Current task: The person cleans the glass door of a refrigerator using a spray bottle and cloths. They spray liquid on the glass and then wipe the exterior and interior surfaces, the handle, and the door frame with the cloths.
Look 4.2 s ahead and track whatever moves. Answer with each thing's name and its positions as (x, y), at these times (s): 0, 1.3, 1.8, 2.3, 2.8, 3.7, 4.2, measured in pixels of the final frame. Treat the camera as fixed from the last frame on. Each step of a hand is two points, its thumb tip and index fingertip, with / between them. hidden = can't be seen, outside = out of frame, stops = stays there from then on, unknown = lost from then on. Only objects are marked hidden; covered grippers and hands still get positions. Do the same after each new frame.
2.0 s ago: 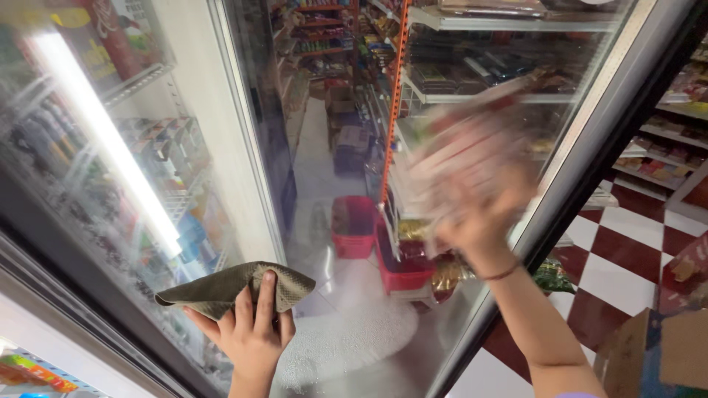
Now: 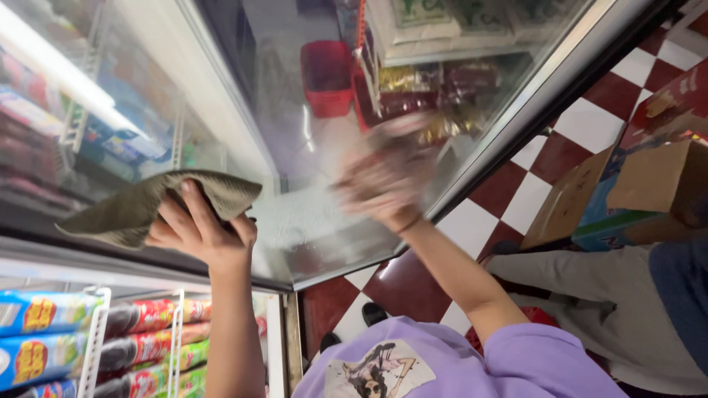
olive green cloth: (160, 205) (381, 220) (471, 104) (392, 217) (323, 234) (263, 252) (291, 272)
red and white checkered cloth: (389, 164) (495, 233) (500, 229) (493, 236) (437, 264) (361, 287) (353, 289)
left hand: (233, 213)/(186, 183) (392, 233)/(400, 216) (492, 143)/(513, 108) (406, 226)/(413, 210) (344, 235)/(342, 213) (283, 258)/(277, 241) (300, 272)/(302, 263)
right hand: (376, 146)/(339, 165) (503, 244)/(512, 232) (511, 239)/(517, 227) (505, 243)/(509, 233) (449, 267)/(453, 256) (365, 293)/(368, 286) (357, 295)/(359, 290)

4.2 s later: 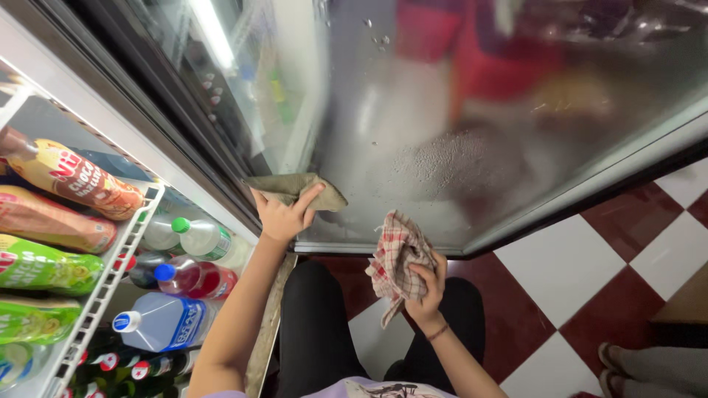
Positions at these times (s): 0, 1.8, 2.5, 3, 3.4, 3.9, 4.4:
olive green cloth: (297, 191) hidden hidden (553, 137) (470, 183) (408, 217) hidden
red and white checkered cloth: (398, 261) (514, 253) (524, 252) (520, 269) (531, 289) (510, 306) (464, 298)
right hand: (401, 276)/(412, 266) (523, 270)/(540, 262) (531, 270)/(547, 261) (529, 285)/(542, 275) (537, 308)/(551, 302) (516, 319)/(531, 312) (474, 316)/(484, 309)

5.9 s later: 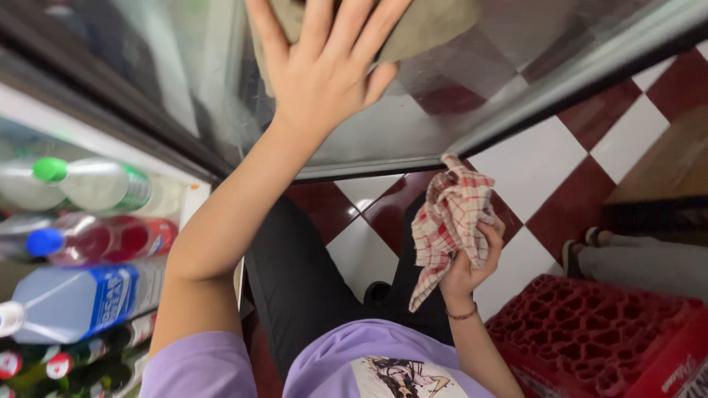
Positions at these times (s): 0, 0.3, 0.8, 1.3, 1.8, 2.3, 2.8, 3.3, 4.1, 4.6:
olive green cloth: (360, 28) (342, 135) (469, 18) (426, 130) (462, 120) (346, 151) (250, 144) (243, 222) (198, 234) (204, 240)
red and white checkered cloth: (451, 221) (474, 230) (476, 235) (491, 246) (459, 241) (438, 218) (474, 161) (362, 23) outside outside
left hand: (366, 70)/(387, 10) (353, 151)/(384, 139) (522, 80)/(586, 34) (427, 144)/(456, 128) (449, 142)/(477, 124) (347, 167)/(366, 150) (269, 151)/(259, 129) (237, 223)/(205, 196) (178, 233)/(179, 205) (184, 236)/(183, 210)
right hand: (465, 242)/(477, 222) (485, 245)/(499, 233) (486, 249)/(499, 235) (504, 256)/(512, 246) (473, 252)/(482, 239) (451, 229)/(459, 214) (471, 165)/(505, 159) (300, 67)/(327, 31) (257, 31)/(217, 18) outside

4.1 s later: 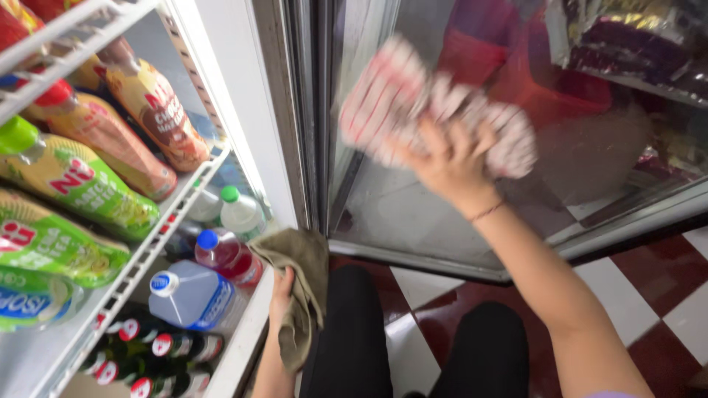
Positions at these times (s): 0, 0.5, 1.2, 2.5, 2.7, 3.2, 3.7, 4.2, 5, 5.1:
olive green cloth: (299, 276) (297, 285) (313, 278) (343, 161) (331, 166) (351, 128) outside outside hidden hidden
red and white checkered cloth: (431, 116) (466, 38) (540, 113) (481, 243) (536, 263) (478, 201) outside hidden hidden hidden
left hand: (289, 270)/(291, 250) (288, 275)/(289, 257) (304, 273)/(308, 256) (356, 183)/(346, 149) (347, 182)/(332, 151) (359, 157)/(378, 113) outside outside unknown
right hand: (411, 147)/(398, 135) (445, 48)/outside (515, 150)/(537, 144) (458, 243)/(478, 231) (495, 249)/(519, 250) (456, 213)/(469, 204) outside unknown

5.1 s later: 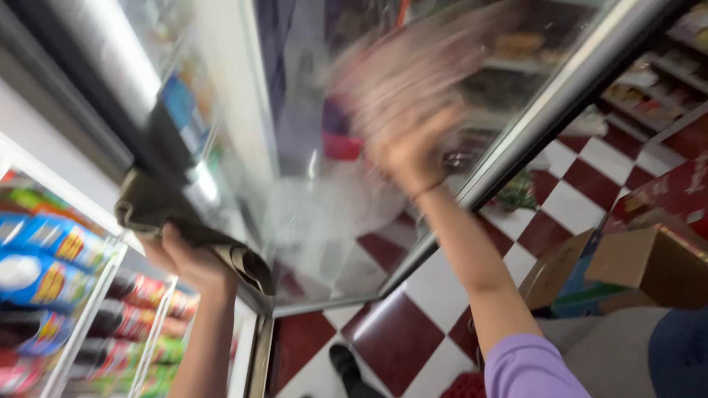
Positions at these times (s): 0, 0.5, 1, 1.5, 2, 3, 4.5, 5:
olive green cloth: (188, 227) (205, 139) (206, 149) (193, 226) (132, 246) outside hidden hidden
red and white checkered cloth: (412, 72) outside (413, 11) (263, 142) outside (176, 192) outside outside
left hand: (171, 226)/(151, 203) (235, 152)/(193, 112) (233, 165)/(204, 127) (161, 207)/(168, 175) (97, 255)/(93, 239) outside unknown
right hand: (370, 132)/(374, 118) outside (439, 22)/(448, 15) (250, 151)/(245, 130) (168, 1)/outside (181, 215)/(178, 199) outside outside

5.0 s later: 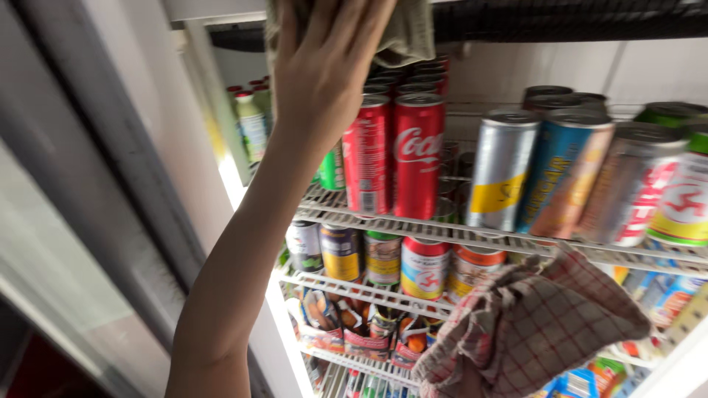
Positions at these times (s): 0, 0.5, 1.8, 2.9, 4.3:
olive green cloth: (360, 28) (227, 135) (247, 335) outside outside
red and white checkered cloth: (531, 326) (436, 313) (437, 325) (356, 389) (314, 376)
left hand: (331, 34)/outside (194, 101)/(199, 107) (261, 346)/(270, 332) outside outside
right hand: (450, 344)/(467, 319) (396, 349)/(406, 323) (419, 368)/(431, 343) outside/(361, 393) outside/(273, 390)

